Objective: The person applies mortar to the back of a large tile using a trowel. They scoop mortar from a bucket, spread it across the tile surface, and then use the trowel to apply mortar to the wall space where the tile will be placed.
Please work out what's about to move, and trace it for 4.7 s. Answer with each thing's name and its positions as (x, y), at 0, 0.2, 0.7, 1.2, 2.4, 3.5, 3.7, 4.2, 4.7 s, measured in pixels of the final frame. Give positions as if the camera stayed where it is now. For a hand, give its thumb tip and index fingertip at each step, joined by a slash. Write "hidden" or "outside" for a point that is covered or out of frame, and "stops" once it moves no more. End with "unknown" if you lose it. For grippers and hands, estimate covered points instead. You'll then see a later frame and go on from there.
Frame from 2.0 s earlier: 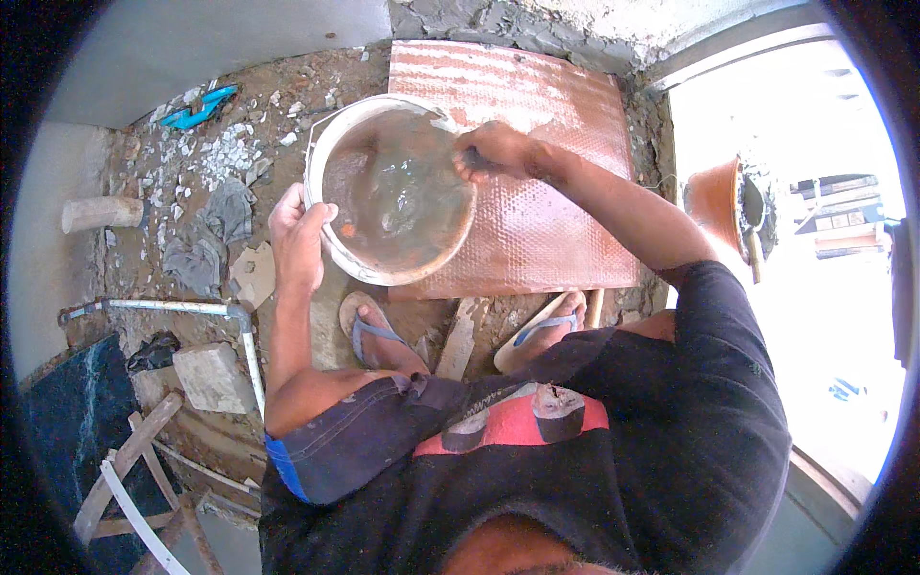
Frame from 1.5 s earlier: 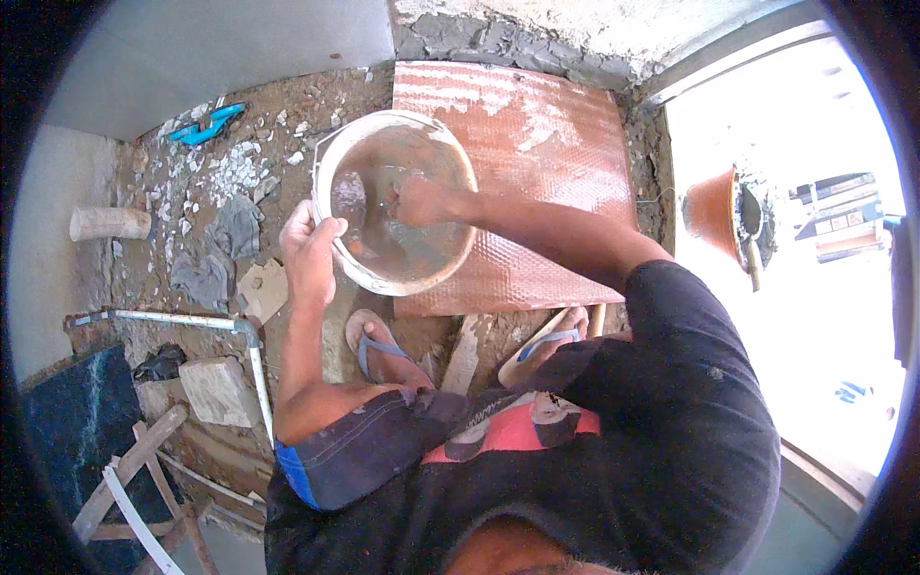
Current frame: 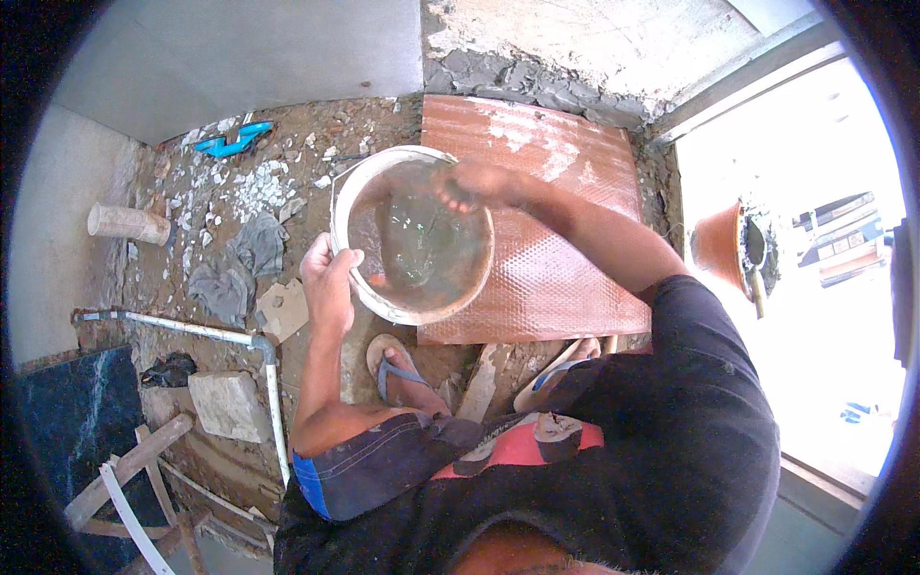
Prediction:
white plastic water bucket: (413, 236) (409, 229) (432, 230) (432, 224) (422, 214) (382, 208) (331, 210) (267, 216) (256, 238)
wooden-handled trowel: (756, 266) (756, 266) (756, 266) (756, 266) (756, 266) (756, 266) (756, 266) (761, 267) (778, 263)
left hand: (356, 247)/(352, 249) (356, 244)/(353, 246) (376, 243)/(371, 241) (379, 236)/(373, 238) (370, 234)/(364, 230) (322, 234)/(317, 229) (277, 242)/(275, 235) (233, 253)/(231, 247) (235, 267)/(234, 272)
right hand: (444, 179)/(442, 190) (502, 128)/(498, 125) (422, 231)/(424, 233) (549, 155)/(547, 147) (564, 121)/(558, 121) (511, 90)/(506, 87) (581, 97)/(583, 91) (759, 285)/(756, 296) (777, 279)/(781, 288)

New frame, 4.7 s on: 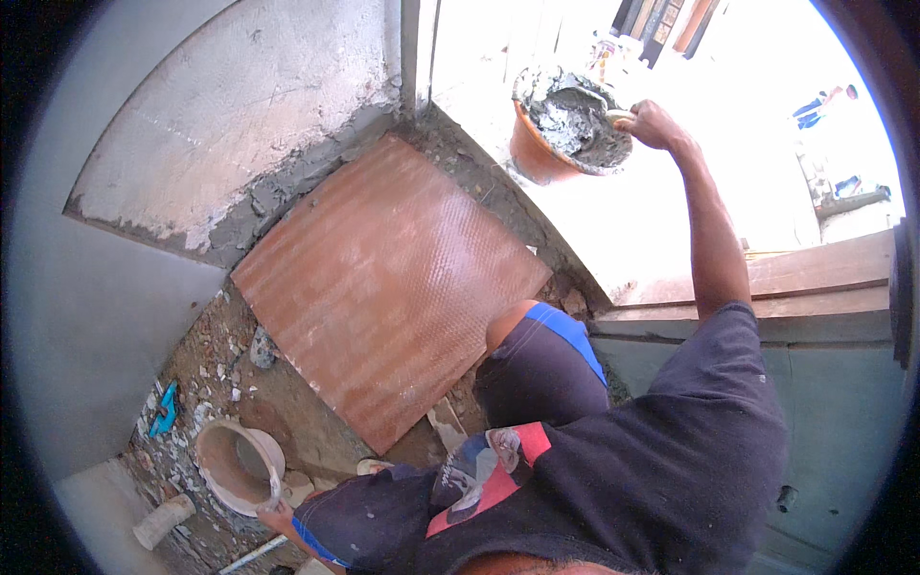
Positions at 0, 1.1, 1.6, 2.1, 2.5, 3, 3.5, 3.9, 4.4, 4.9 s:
wooden-handled trowel: (597, 115) (571, 104) (560, 114) (586, 122) (493, 214) (376, 359) (370, 368) (359, 352) (377, 368) (365, 369)
left hand: (246, 497)/(250, 498) (533, 131)/(529, 133) (538, 129)/(534, 132) (417, 137)/(416, 146) (229, 195)/(232, 201) (177, 251)/(183, 255) (165, 281)/(171, 288) (153, 276)/(159, 285) (146, 273)/(150, 277) (122, 292)/(126, 292)
right hand: (615, 124)/(629, 124) (587, 134)/(598, 140) (559, 129)/(559, 151) (621, 151)/(610, 166) (552, 245)/(551, 254) (444, 344)/(425, 324) (442, 347)/(424, 329) (438, 339)/(424, 320) (426, 352)/(436, 332) (428, 342)/(428, 316)

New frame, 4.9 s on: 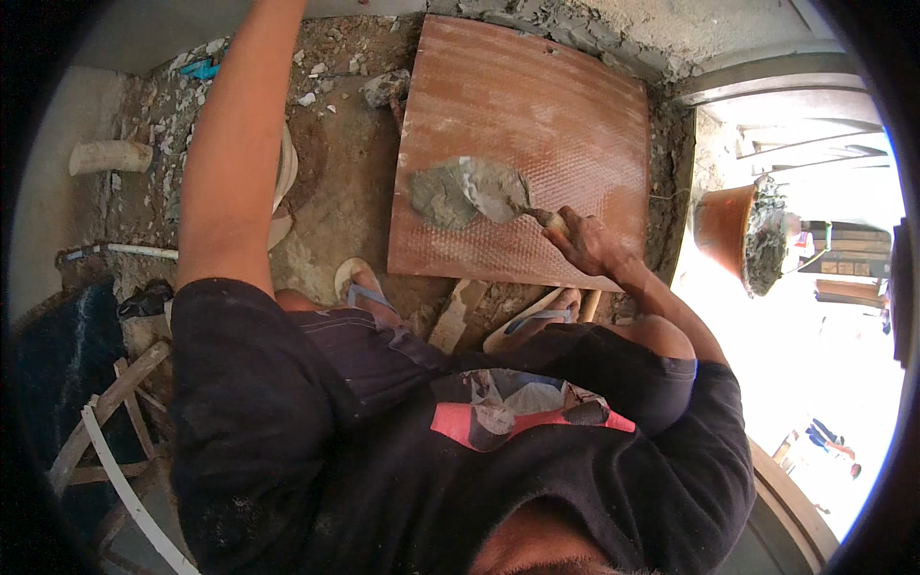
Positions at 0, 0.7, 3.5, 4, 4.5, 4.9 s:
wooden-handled trowel: (503, 196) (470, 171) (466, 251) (459, 206) (471, 172) (480, 167)
right hand: (547, 234)/(560, 217) (513, 200)/(529, 181) (530, 272)/(539, 248) (511, 238)/(515, 215) (509, 205)/(524, 187) (520, 192)/(532, 168)

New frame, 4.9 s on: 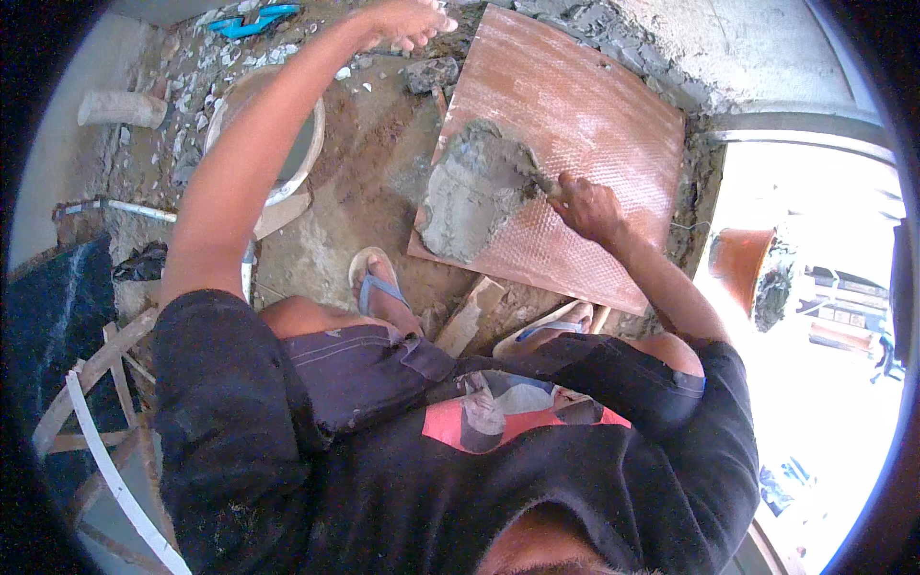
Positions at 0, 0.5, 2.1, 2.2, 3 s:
wooden-handled trowel: (515, 170) (504, 173) (768, 282) (767, 280) (759, 269)
orange mortar bucket: (752, 275) (752, 275) (777, 279) stops
left hand: (446, 28)/(437, 33) (441, 7)/(431, 18) (763, 247)/(759, 242) (763, 247)/(759, 242) (762, 243)/(754, 229)
right hand: (553, 200)/(567, 178) (530, 211)/(545, 222) (761, 308)/(764, 313) (758, 306)/(760, 313) (756, 278)/(752, 279)

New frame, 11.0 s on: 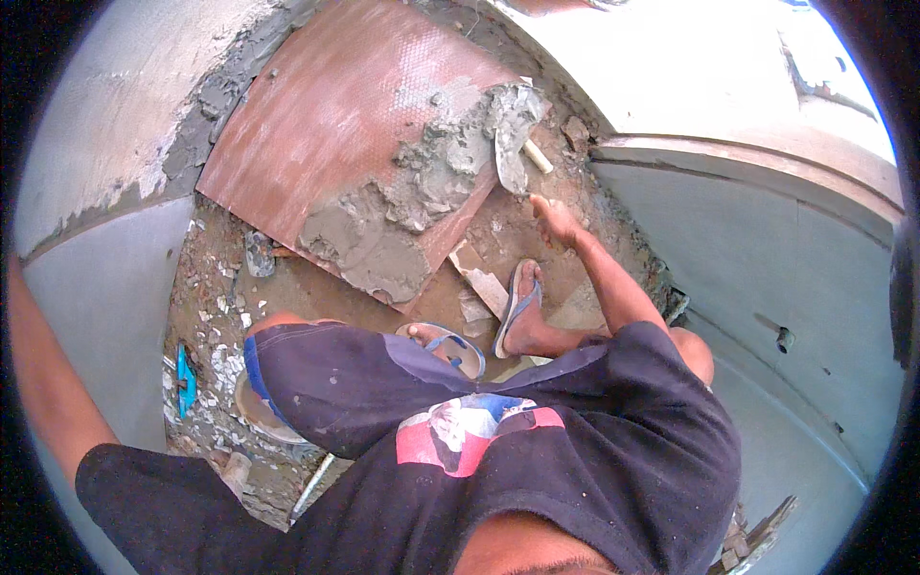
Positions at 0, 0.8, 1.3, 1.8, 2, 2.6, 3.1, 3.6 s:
wooden-handled trowel: (513, 172) (469, 226) (613, 23) outside outside outside outside (633, 17)
orange mortar bucket: (575, 4) (575, 4) (575, 4) (575, 4) (575, 4) outside (610, 4) (618, 34)
right hand: (531, 198)/(536, 215) (504, 247)/(522, 251) (654, 80)/(664, 64) outside outside outside outside (659, 68)/(661, 59)

